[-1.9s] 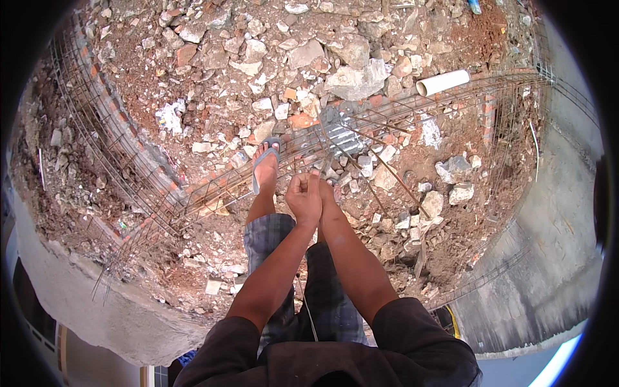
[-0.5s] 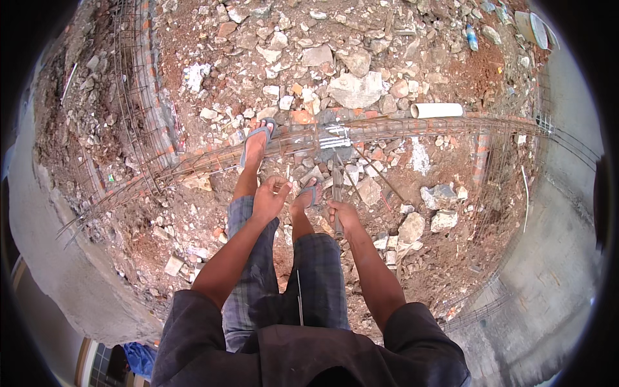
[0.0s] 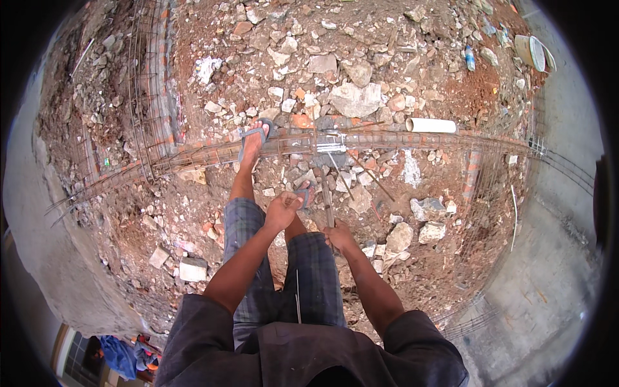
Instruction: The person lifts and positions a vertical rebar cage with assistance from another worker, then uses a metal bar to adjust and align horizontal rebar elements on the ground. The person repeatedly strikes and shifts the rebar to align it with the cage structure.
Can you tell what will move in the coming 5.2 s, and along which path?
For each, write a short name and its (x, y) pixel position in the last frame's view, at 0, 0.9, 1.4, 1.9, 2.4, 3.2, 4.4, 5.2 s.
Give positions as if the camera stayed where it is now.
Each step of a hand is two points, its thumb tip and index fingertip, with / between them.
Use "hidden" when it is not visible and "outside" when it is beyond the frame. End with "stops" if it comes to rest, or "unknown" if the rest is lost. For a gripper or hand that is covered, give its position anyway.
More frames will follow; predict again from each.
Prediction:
long metal pipe: (328, 205) (325, 171) (325, 177) (328, 178) (327, 174) (328, 179) (338, 169) (336, 153)
left hand: (300, 200)/(296, 201) (309, 183)/(305, 183) (297, 181)/(292, 181) (292, 180)/(284, 178) (295, 173)/(289, 171) (313, 163)/(310, 135) (313, 155)/(312, 138) (312, 151)/(314, 138)
right hand: (323, 227)/(326, 227) (324, 192)/(332, 180) (323, 196)/(330, 181) (329, 200)/(336, 184) (327, 188)/(326, 190) (327, 202)/(326, 207) (356, 201)/(355, 180) (359, 175)/(354, 157)

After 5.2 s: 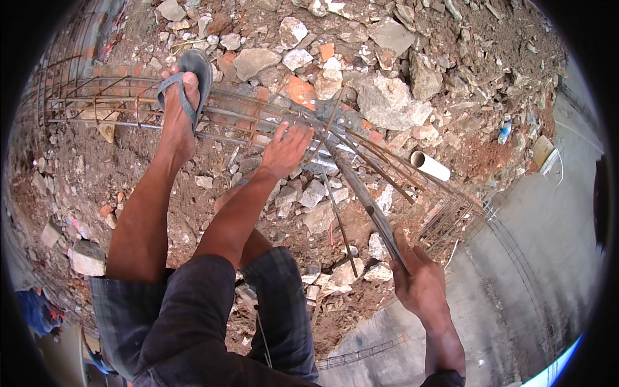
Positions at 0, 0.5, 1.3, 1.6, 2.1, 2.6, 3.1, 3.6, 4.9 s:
long metal pipe: (367, 201) (355, 202) (366, 208) (366, 207) (371, 201) (381, 182) (395, 154) (400, 120) (407, 115)
right hand: (396, 264)/(400, 232) (376, 273)/(385, 243) (390, 271)/(386, 264) (385, 264)/(384, 263) (394, 255)/(392, 252) (410, 231)/(423, 222) (412, 186)/(439, 185) (407, 125)/(429, 116) (407, 124)/(436, 114)

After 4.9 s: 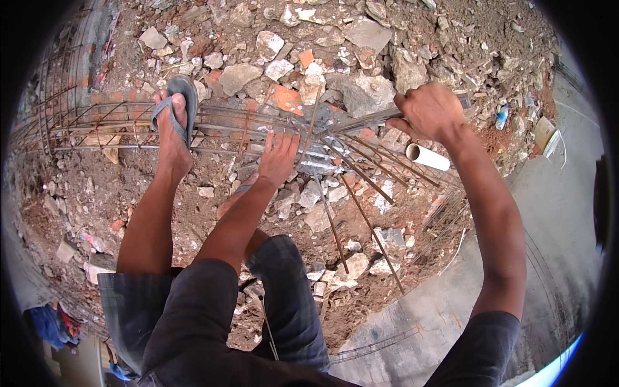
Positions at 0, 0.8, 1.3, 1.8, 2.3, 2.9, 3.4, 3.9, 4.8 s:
long metal pipe: (389, 115) (400, 122) (408, 106) (405, 87) (392, 81) (386, 69) (357, 57) (332, 57) (337, 54)
left hand: (291, 152)/(297, 133) (311, 148)/(296, 133) (303, 144)/(285, 133) (303, 153)/(283, 144) (303, 151)/(283, 146) (303, 152)/(285, 145) (306, 151)/(285, 147) (304, 150)/(282, 152) (304, 153)/(284, 158)
right hand: (389, 124)/(418, 111) (445, 74)/(453, 77) (453, 45)/(433, 62) (436, 70)/(431, 86) (417, 60)/(423, 84) (406, 41)/(414, 55) (365, 11)/(373, 22) outside/(345, 3) outside

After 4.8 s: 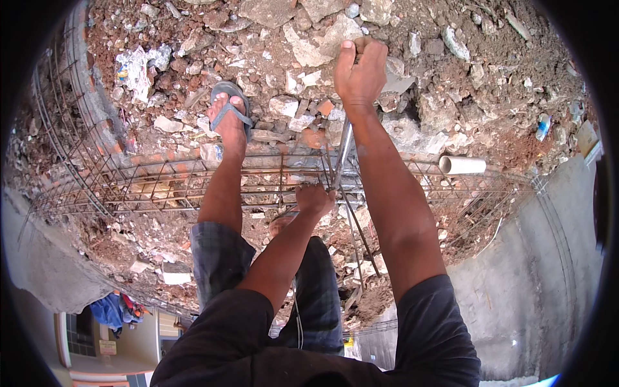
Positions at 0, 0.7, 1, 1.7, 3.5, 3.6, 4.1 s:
long metal pipe: (346, 134) (355, 139) (361, 141) (356, 139) (354, 152) (355, 154) (362, 143)
left hand: (333, 191)/(318, 192) (333, 193)/(317, 194) (331, 196)/(317, 191) (331, 195)/(317, 189) (311, 183)/(296, 173) (309, 179)/(294, 170) (265, 154)/(250, 135)
right hand: (343, 44)/(359, 44) (361, 48)/(369, 58) (379, 58)/(372, 73) (344, 64)/(351, 79) (362, 77)/(374, 91) (364, 79)/(374, 92) (357, 84)/(378, 93)

